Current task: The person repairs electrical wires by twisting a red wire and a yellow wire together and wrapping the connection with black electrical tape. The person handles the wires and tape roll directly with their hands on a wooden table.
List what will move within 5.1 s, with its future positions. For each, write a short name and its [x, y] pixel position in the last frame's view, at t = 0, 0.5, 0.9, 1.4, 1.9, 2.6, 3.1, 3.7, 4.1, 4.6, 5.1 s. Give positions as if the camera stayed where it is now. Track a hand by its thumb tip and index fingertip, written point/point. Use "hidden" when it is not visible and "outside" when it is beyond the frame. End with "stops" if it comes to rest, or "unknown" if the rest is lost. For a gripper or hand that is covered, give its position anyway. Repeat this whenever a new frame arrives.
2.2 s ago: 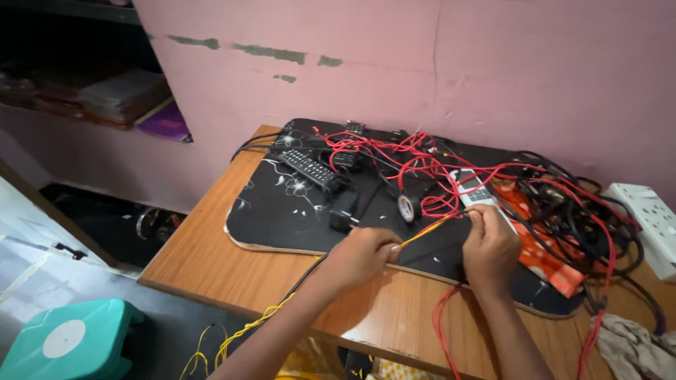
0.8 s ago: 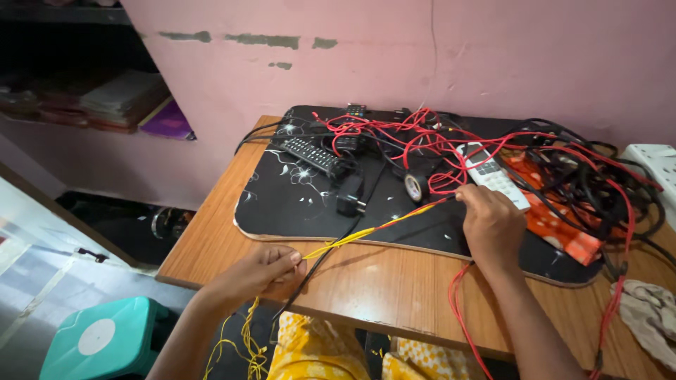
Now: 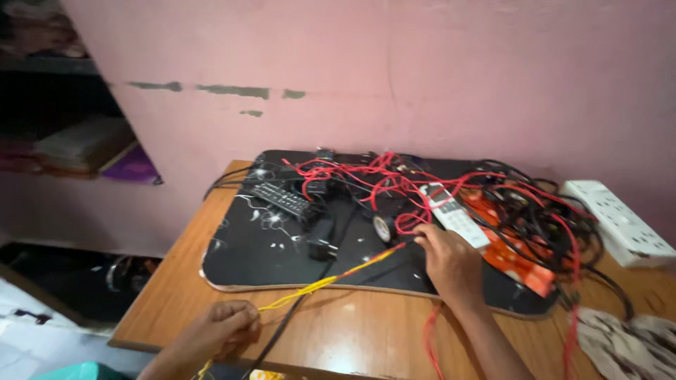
twisted red and yellow wires: [340, 277] [339, 277] [343, 286] [343, 285] [340, 287] [337, 291] [301, 306] [302, 306] [312, 291] [310, 298] [328, 291]
left hand: [251, 313]/[252, 330] [250, 311]/[250, 330] [244, 310]/[264, 324] [248, 329]/[245, 354] outside outside [94, 366]/[94, 365] [104, 338]/[104, 339] [114, 310]/[122, 301] [272, 307]/[276, 282] [316, 300]/[315, 293]
right hand: [419, 238]/[422, 234] [418, 236]/[421, 237] [419, 239]/[421, 239] [419, 238]/[424, 243] [422, 239]/[423, 245] [424, 247]/[415, 248] [404, 276]/[405, 281] [399, 288]/[399, 285] [414, 275]/[418, 274] [404, 279]/[408, 279] [417, 274]/[422, 274]

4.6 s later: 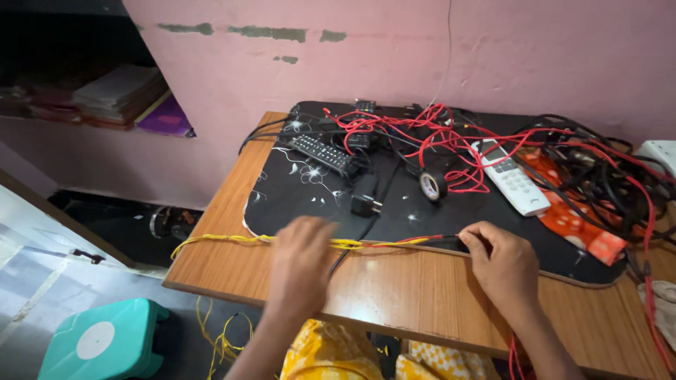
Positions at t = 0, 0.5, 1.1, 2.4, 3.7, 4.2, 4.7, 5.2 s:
twisted red and yellow wires: [361, 245] [382, 239] [385, 240] [369, 249] [316, 259] [307, 261] [305, 257] [334, 266]
left hand: [327, 250]/[332, 226] [370, 246]/[371, 240] [364, 243]/[364, 237] [315, 252]/[317, 245] [252, 263]/[250, 254] [226, 256]/[225, 250] [174, 259]/[178, 256] [311, 262]/[316, 243]
right hand: [463, 233]/[467, 233] [478, 228]/[483, 228] [480, 230]/[483, 233] [464, 237]/[469, 213] [345, 262]/[347, 258] [345, 264]/[341, 262] [352, 260]/[349, 251] [344, 266]/[348, 258]

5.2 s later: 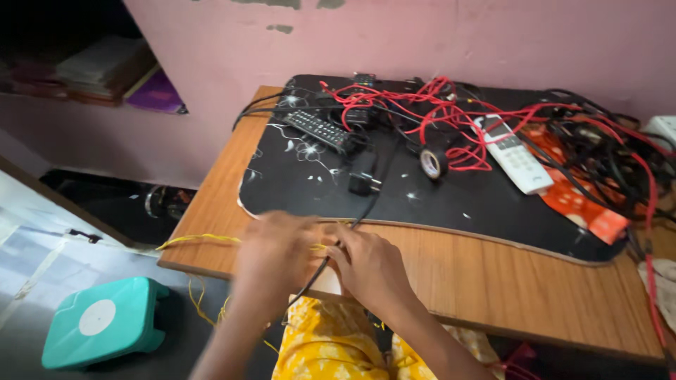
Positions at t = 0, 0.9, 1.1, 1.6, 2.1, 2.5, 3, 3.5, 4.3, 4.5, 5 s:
twisted red and yellow wires: [319, 248] [276, 173] [262, 162] [287, 183] [283, 188] [288, 192] [315, 184] [318, 205] [304, 199] stops
black electrical tape roll: [433, 164] [433, 164] [433, 164] [433, 164] [433, 164] [433, 164] [433, 164] [433, 164] [421, 158] [401, 158] [272, 228]
left hand: [295, 245]/[300, 225] [220, 164]/[222, 166] [199, 164]/[203, 167] [239, 191]/[237, 191] [240, 195]/[240, 194] [243, 199]/[245, 196] [253, 208]/[254, 205] [253, 212]/[252, 212] [245, 210]/[245, 207] [244, 211]/[244, 207] [242, 216]/[236, 207]
right hand: [329, 248]/[334, 239] [415, 274]/[406, 276] [472, 217]/[461, 223] [472, 173]/[480, 171] [470, 185]/[479, 183] [479, 179]/[484, 177] [533, 114]/[539, 116] [531, 140]/[529, 118] [412, 159]/[429, 150] [395, 155]/[406, 151] [290, 203]/[279, 219]

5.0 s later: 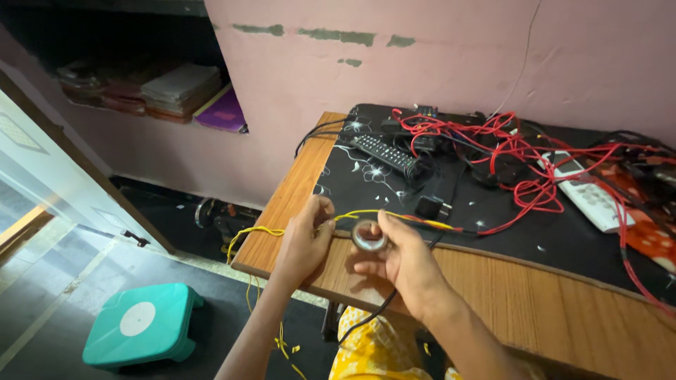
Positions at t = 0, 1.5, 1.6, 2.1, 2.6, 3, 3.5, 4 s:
twisted red and yellow wires: [393, 215] [395, 205] [395, 208] [391, 204] [396, 219] [395, 226] [396, 234] [400, 237]
black electrical tape roll: [369, 235] [358, 229] [357, 228] [364, 233] [386, 240] [381, 241] [369, 247] [353, 253]
left hand: [332, 222]/[329, 212] [341, 223]/[341, 220] [342, 225]/[339, 222] [334, 212]/[332, 213] [339, 222]/[339, 218] [341, 222]/[338, 221] [344, 227]/[341, 227] [341, 238]/[343, 236]
right hand: [387, 214]/[373, 228] [350, 243]/[355, 232] [351, 245]/[354, 233] [371, 241]/[372, 235] [395, 250]/[387, 245] [393, 251]/[384, 247] [382, 260]/[374, 254] [357, 262]/[355, 263]

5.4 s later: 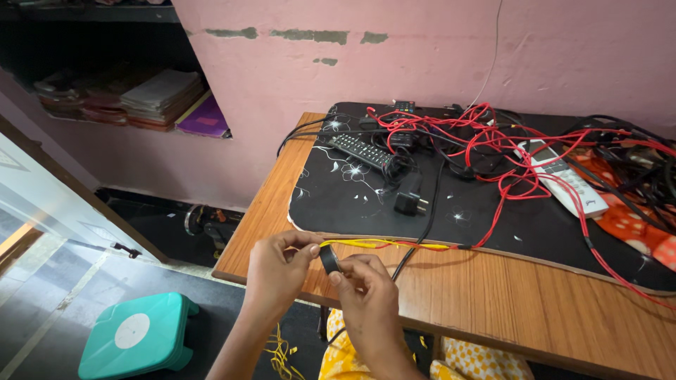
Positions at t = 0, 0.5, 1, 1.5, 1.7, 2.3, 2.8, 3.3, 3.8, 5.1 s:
twisted red and yellow wires: [387, 243] [379, 242] [383, 245] [422, 264] [432, 265] [434, 273] [357, 248] [399, 248] [397, 269] [455, 274]
black electrical tape roll: [330, 261] [329, 260] [331, 264] [339, 260] [341, 246] [339, 259] [345, 266] [341, 238] [342, 271] [357, 232]
left hand: [314, 248]/[318, 244] [314, 244]/[314, 228] [315, 246]/[317, 243] [317, 255]/[323, 248] [321, 256]/[324, 243] [322, 259]/[327, 244] [326, 264]/[332, 242] [329, 244]/[333, 237] [332, 246]/[337, 242] [344, 244]/[350, 228]
right hand: [334, 275]/[336, 269] [335, 278]/[338, 276] [337, 275]/[334, 276] [354, 255]/[342, 258] [358, 242]/[347, 235] [352, 216]/[342, 227] [340, 246]/[324, 225] [345, 288]/[353, 248] [333, 297]/[338, 284] [365, 213]/[360, 209]

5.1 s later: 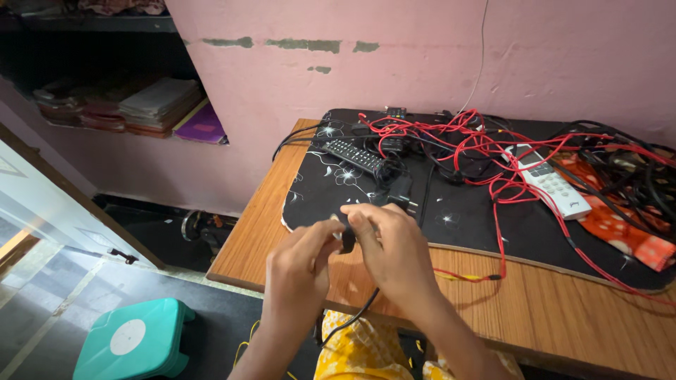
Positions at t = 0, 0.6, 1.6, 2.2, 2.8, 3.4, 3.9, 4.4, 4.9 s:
twisted red and yellow wires: [441, 272] [352, 216] [435, 261] [450, 264] [360, 239] [408, 240] [396, 225] [391, 220] [399, 235]
black electrical tape roll: [345, 232] [333, 215] [343, 253] [362, 214] [343, 251] [358, 251] [355, 249] [359, 254] [360, 253]
left hand: [333, 244]/[339, 228] [320, 214]/[328, 207] [326, 234]/[325, 208] [335, 241]/[322, 226] [329, 239]/[318, 229] [344, 241]/[350, 230] [342, 230]/[342, 223] [336, 228]/[339, 229] [346, 234]/[346, 234]
right hand: [353, 213]/[349, 210] [364, 213]/[371, 212] [350, 251]/[353, 258] [348, 226]/[362, 222] [356, 222]/[358, 225] [350, 253]/[362, 243] [344, 260]/[355, 257] [346, 258]/[356, 235] [361, 242]/[360, 244]

